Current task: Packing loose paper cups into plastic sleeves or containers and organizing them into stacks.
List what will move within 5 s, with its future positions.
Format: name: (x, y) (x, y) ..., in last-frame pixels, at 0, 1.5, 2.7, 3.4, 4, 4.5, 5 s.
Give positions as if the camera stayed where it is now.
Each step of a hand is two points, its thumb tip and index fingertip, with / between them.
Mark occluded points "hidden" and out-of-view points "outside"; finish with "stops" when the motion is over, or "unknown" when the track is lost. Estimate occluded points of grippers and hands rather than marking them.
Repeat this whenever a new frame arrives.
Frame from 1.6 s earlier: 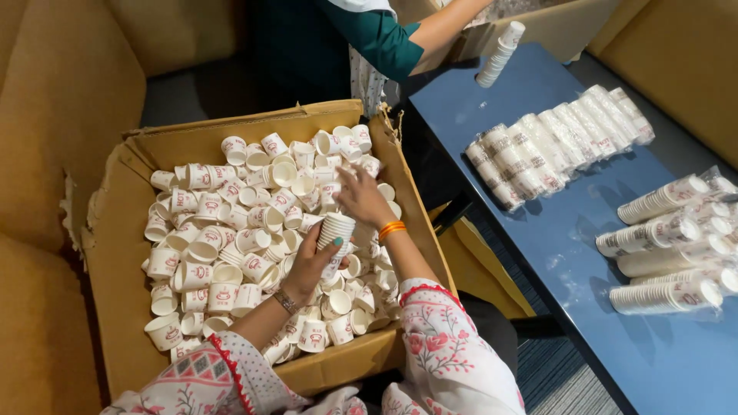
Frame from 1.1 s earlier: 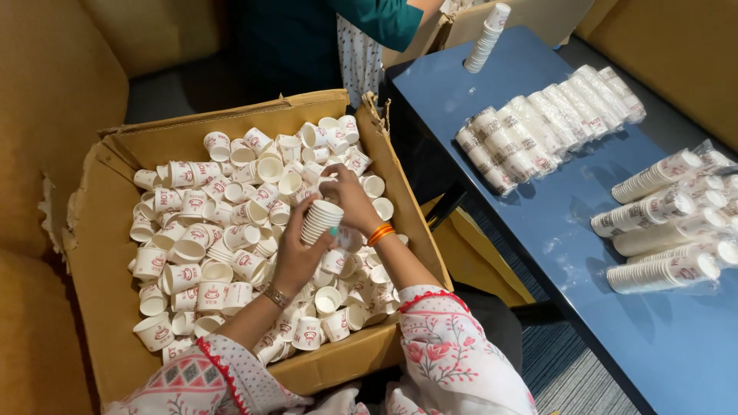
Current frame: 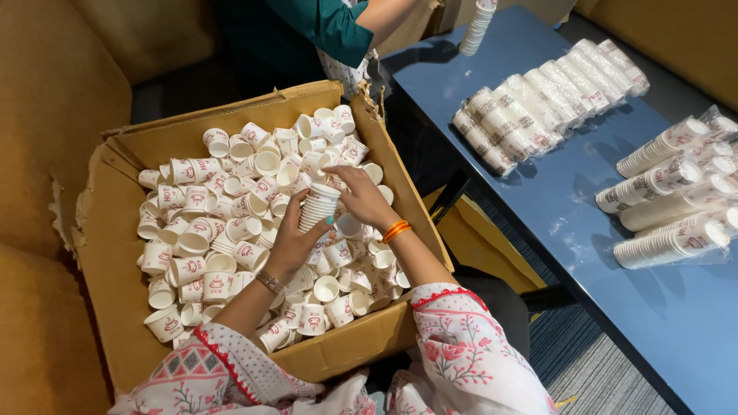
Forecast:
tall stack of white paper cups: (318, 209) (321, 231) (316, 230) (290, 218) (302, 225) (304, 226) (328, 201)
left hand: (329, 221)/(314, 190) (330, 247)/(317, 195) (335, 243)/(306, 194) (305, 211)/(281, 173) (309, 211)/(288, 183) (314, 214)/(293, 184) (332, 228)/(308, 179)
right hand: (331, 192)/(320, 172) (328, 209)/(330, 213) (326, 179)/(318, 185) (336, 176)/(323, 182) (315, 207)/(308, 184) (316, 209)/(315, 196) (353, 169)/(357, 152)

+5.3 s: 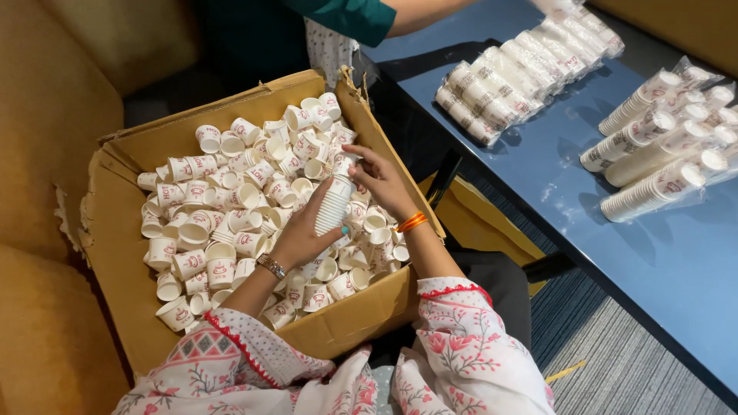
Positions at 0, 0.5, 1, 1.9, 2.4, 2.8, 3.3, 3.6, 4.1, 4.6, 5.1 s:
tall stack of white paper cups: (334, 202) (327, 232) (388, 246) (672, 269) (670, 240) stops
left hand: (341, 231)/(324, 173) (341, 225)/(329, 184) (375, 203)/(405, 215) (605, 306)/(609, 270) (430, 202)/(433, 191) (381, 245)/(376, 238) (340, 231)/(345, 215) (344, 252)/(350, 223) (344, 173)/(356, 187) (362, 182)/(374, 191) (351, 223)/(337, 219)
right hand: (346, 176)/(342, 149) (357, 194)/(342, 166) (409, 263)/(411, 227) (633, 279)/(662, 278) (548, 246)/(550, 240) (388, 212)/(387, 206) (393, 251)/(383, 239) (392, 240)/(382, 232) (376, 224)/(380, 218) (374, 205)/(372, 206) (377, 229)/(386, 217)

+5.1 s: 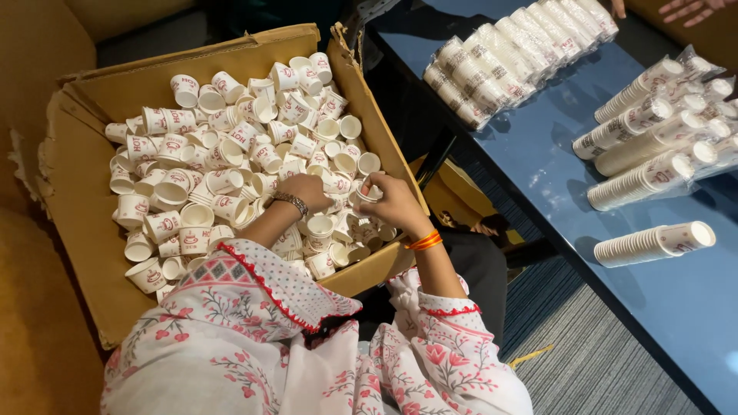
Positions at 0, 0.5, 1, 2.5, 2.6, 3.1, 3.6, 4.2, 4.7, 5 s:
left hand: (332, 196)/(317, 190) (355, 187)/(351, 180) (322, 244)/(322, 222) (338, 238)/(340, 226) (337, 240)/(338, 228) (333, 244)/(330, 236) (333, 180)/(325, 173) (310, 164)/(303, 155) (318, 178)/(321, 172) (311, 186)/(316, 182)
right hand: (360, 208)/(371, 195) (358, 209)/(361, 160) (357, 211)/(359, 183) (367, 218)/(357, 184) (368, 218)/(359, 185) (366, 217)/(363, 186) (364, 209)/(364, 175) (367, 216)/(358, 178) stops

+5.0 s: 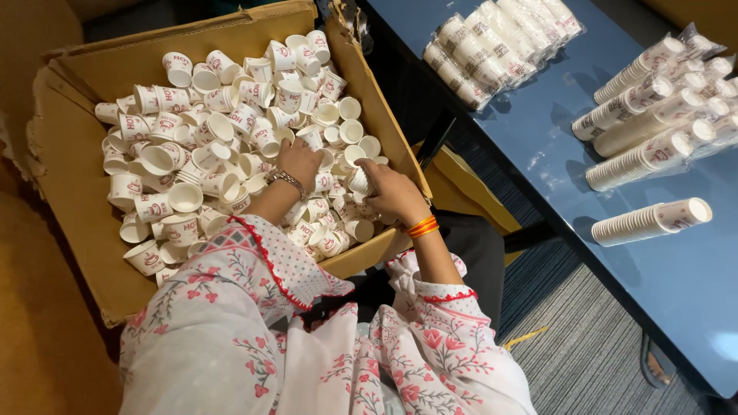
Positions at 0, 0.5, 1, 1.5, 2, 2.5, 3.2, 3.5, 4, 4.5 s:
tall stack of white paper cups: (361, 180) (359, 161) (366, 155) (366, 155) (369, 153) (367, 156) (364, 163) (356, 172) (357, 159) (358, 158)
left hand: (309, 169)/(314, 165) (338, 144)/(332, 126) (336, 120)/(335, 133) (352, 142)/(352, 151) (329, 205)/(331, 175) (305, 213)/(309, 193) (317, 141)/(310, 145) (339, 151)/(339, 142) (297, 167)/(290, 170) (294, 149)/(296, 151)
right hand: (370, 200)/(357, 161) (358, 184)/(366, 140) (358, 179)/(367, 134) (359, 182)/(366, 135) (362, 180)/(371, 142) (363, 183)/(368, 148) (361, 191)/(366, 151) (363, 201)/(358, 160) (357, 184)/(361, 149) (356, 184)/(361, 149)

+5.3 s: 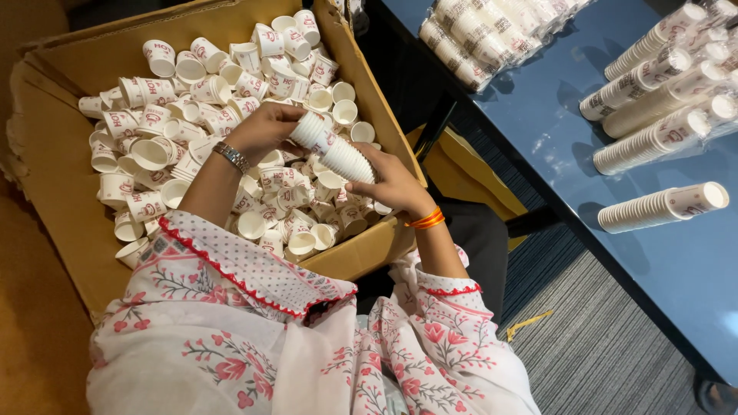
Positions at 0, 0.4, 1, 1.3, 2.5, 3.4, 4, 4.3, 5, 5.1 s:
tall stack of white paper cups: (333, 149) (357, 138) (478, 158) (614, 163) (628, 158) stops
short stack of white paper cups: hidden hidden hidden hidden (391, 175) (408, 188) (647, 147) (706, 140) (733, 127) outside
left hand: (304, 124)/(318, 121) (324, 130)/(331, 133) (374, 167)/(376, 155) (358, 200)/(357, 177) (370, 160)/(372, 146) (383, 183)/(383, 157) (401, 185)/(411, 164) (400, 192)/(415, 169) stops
right hand: (348, 188)/(350, 146) (372, 155)/(389, 126) (425, 178)/(446, 141) (573, 161)/(613, 160) (378, 181)/(391, 163) (414, 198)/(422, 171) (626, 153)/(677, 128) (676, 139)/(736, 124) (714, 122)/outside outside

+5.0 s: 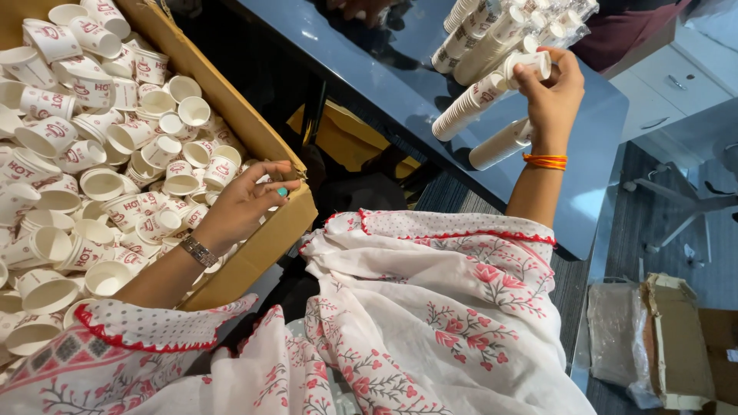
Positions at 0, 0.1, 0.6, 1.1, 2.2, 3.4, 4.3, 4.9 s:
short stack of white paper cups: (528, 68) (544, 69) (543, 116) (541, 117) (536, 112) hidden hidden hidden
left hand: (283, 198)/(291, 172) (282, 198)/(290, 172) (282, 189)/(291, 166) (280, 190)/(289, 167) (279, 192)/(286, 170) (236, 252)/(206, 209) (230, 219)/(208, 177) (229, 232)/(230, 224)
right hand: (516, 66)/(534, 52) (536, 63)/(551, 50) (532, 116)/(550, 102) (517, 127)/(544, 105) (508, 128)/(542, 98) (234, 222)/(233, 212) (228, 217)/(232, 206) (231, 211)/(234, 202)

